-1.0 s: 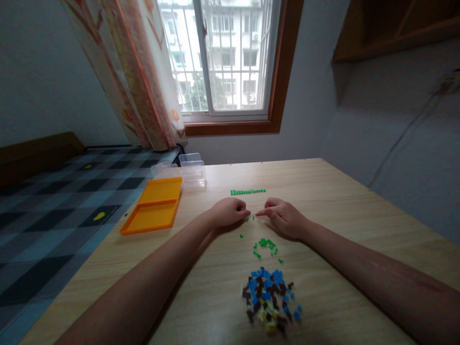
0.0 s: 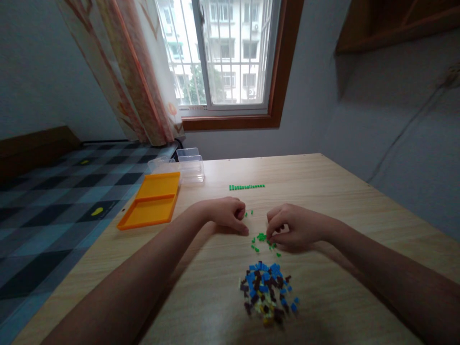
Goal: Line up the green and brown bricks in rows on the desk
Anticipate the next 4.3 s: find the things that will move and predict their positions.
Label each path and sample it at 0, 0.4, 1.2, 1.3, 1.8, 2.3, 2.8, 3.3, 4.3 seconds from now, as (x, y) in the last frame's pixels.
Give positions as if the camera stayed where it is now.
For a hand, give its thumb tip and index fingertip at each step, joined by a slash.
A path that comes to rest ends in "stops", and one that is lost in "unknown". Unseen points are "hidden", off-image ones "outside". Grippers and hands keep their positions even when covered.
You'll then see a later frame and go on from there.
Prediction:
small green brick: hidden hidden (260, 234) (261, 228) (255, 217) stops
left hand: (247, 235)/(237, 221) (247, 227)/(235, 220) (245, 222)/(234, 218) (245, 221)/(234, 217) (245, 221)/(234, 218) (245, 221)/(234, 218) (245, 221)/(233, 217) (246, 221)/(234, 216) (242, 213)/(231, 213)
right hand: (273, 241)/(268, 245) (279, 223)/(274, 227) (273, 231)/(262, 237) (270, 228)/(262, 232) (271, 231)/(257, 235) (276, 225)/(259, 232) (276, 230)/(258, 237) (283, 224)/(273, 232) (263, 215)/(257, 215)

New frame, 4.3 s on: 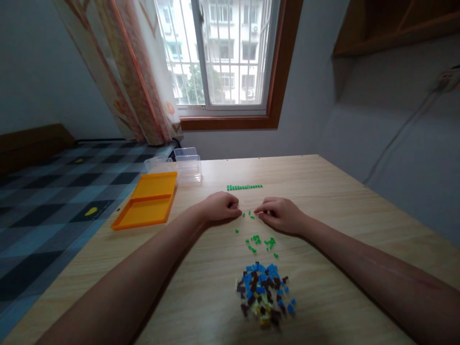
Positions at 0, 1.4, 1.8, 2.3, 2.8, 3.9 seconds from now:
small green brick: (252, 217) (259, 220) (261, 220) (260, 221) (270, 202) (263, 185)
right hand: (261, 215)/(255, 215) (265, 221)/(259, 224) (269, 217)/(264, 220) (265, 219)/(260, 221) (271, 202)/(269, 205) (265, 185)/(262, 186)

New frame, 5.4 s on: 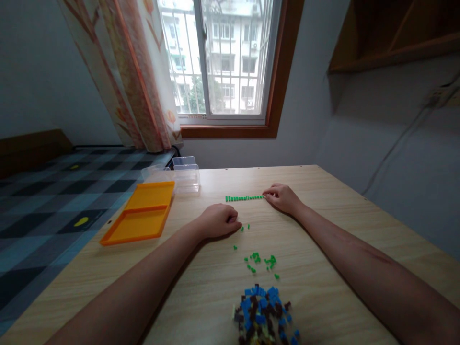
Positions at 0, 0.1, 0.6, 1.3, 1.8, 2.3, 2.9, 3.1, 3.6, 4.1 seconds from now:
small green brick: (249, 226) (249, 226) (249, 226) (250, 226) (271, 201) (271, 201) (266, 196) stops
right hand: (266, 195)/(263, 196) (266, 195)/(263, 197) (266, 196)/(262, 197) (253, 226)/(252, 227) (273, 201)/(270, 203) (274, 202)/(272, 203) (268, 196)/(265, 197) stops

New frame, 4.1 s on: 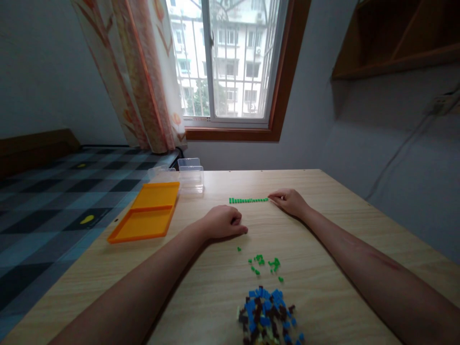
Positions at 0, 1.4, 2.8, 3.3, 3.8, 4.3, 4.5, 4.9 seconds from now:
small green brick: hidden (256, 224) (269, 199) stops
left hand: (245, 230)/(231, 229) (237, 228)/(229, 227) (237, 228)/(229, 227) (238, 228)/(229, 227) (241, 232)/(231, 229) (238, 253)/(241, 247) (237, 252)/(240, 249) (236, 247)/(237, 246)
right hand: (271, 198)/(268, 199) (264, 224)/(257, 228) (272, 200)/(270, 201) (274, 198)/(270, 198) (276, 195)/(274, 196) (265, 239)/(264, 242) (265, 251)/(262, 253) (265, 253)/(263, 254)

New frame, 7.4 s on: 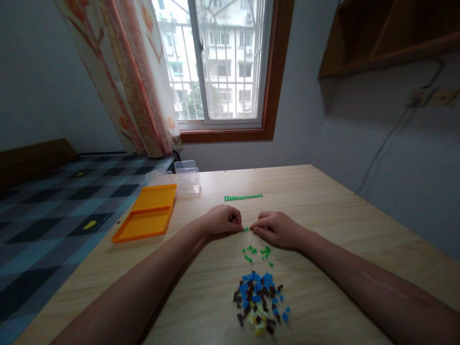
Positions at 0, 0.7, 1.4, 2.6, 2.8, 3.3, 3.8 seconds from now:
small green brick: hidden (268, 243) (252, 228) stops
left hand: (242, 230)/(238, 229) (242, 229)/(234, 227) (242, 229)/(234, 227) (244, 232)/(232, 228) (243, 233)/(232, 228) (250, 237)/(236, 230) (250, 251)/(238, 234)
right hand: (256, 231)/(252, 234) (271, 248)/(269, 245) (255, 226)/(257, 226) (270, 248)/(268, 245) (265, 241)/(266, 241) (263, 243)/(259, 247) (262, 241)/(262, 248)

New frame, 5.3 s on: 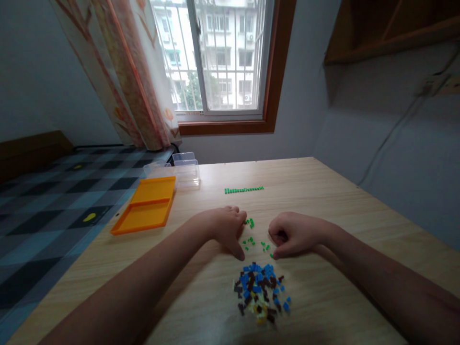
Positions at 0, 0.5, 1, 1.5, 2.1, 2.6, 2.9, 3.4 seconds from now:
small green brick: (243, 257) (236, 234) (238, 235) (244, 231) (246, 224) stops
small green brick: (272, 256) (272, 256) (271, 237) hidden hidden hidden hidden hidden
left hand: (243, 263)/(242, 227) (241, 228)/(231, 219) (235, 231)/(230, 220) (241, 232)/(231, 223) (242, 222)/(229, 220) (241, 217)/(227, 219) (241, 217)/(226, 218) (242, 211)/(225, 214)
right hand: (278, 256)/(287, 247) (275, 256)/(282, 247) (273, 238)/(278, 236) (257, 236)/(250, 237) (262, 216)/(257, 218) (261, 225)/(257, 226) (265, 221)/(262, 224) (275, 195)/(273, 196)

